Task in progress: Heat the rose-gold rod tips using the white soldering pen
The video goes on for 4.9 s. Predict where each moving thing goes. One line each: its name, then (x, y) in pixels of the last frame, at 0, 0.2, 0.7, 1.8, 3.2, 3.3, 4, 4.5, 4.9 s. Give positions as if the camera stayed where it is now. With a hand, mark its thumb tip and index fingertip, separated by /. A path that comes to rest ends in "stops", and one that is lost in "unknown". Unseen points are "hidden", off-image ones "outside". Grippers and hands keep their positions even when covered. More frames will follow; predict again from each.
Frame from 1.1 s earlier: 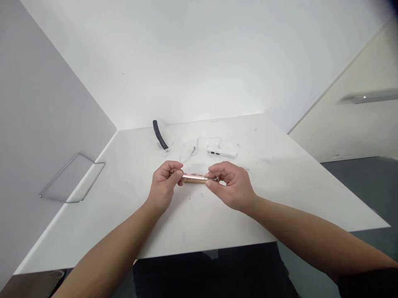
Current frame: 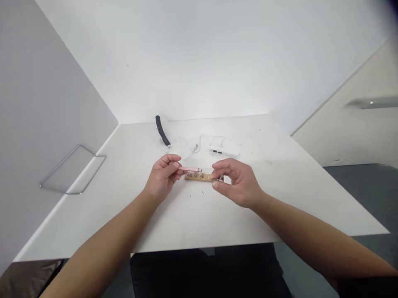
rose-gold rod: (188, 170) (182, 162) (173, 155) (173, 157) stops
small metal ring clasp: (216, 180) (213, 176) (209, 176) (210, 176) (218, 175) (218, 174) (217, 172) stops
left hand: (179, 163)/(179, 160) (173, 159)/(171, 156) (162, 156)/(162, 152) (163, 157)/(162, 153) stops
right hand: (214, 184)/(213, 168) (215, 177)/(210, 163) (211, 175)/(199, 160) (211, 174)/(200, 167) (219, 177)/(212, 161) (217, 177)/(212, 161) (215, 175)/(212, 160) (215, 174)/(213, 155) (215, 173)/(216, 153)

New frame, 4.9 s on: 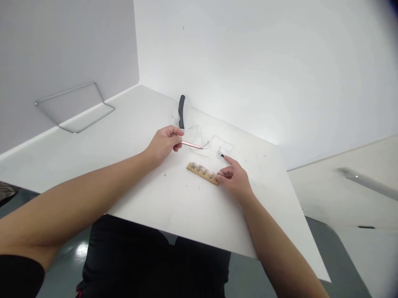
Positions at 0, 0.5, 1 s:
rose-gold rod: (191, 145) (194, 147) (212, 167)
small metal ring clasp: (220, 174) (230, 165) (248, 175)
left hand: (182, 140)/(182, 136) (187, 141)/(186, 138) (203, 158)/(204, 159)
right hand: (217, 175)/(225, 157) (229, 166)/(242, 150) (246, 179)/(283, 160)

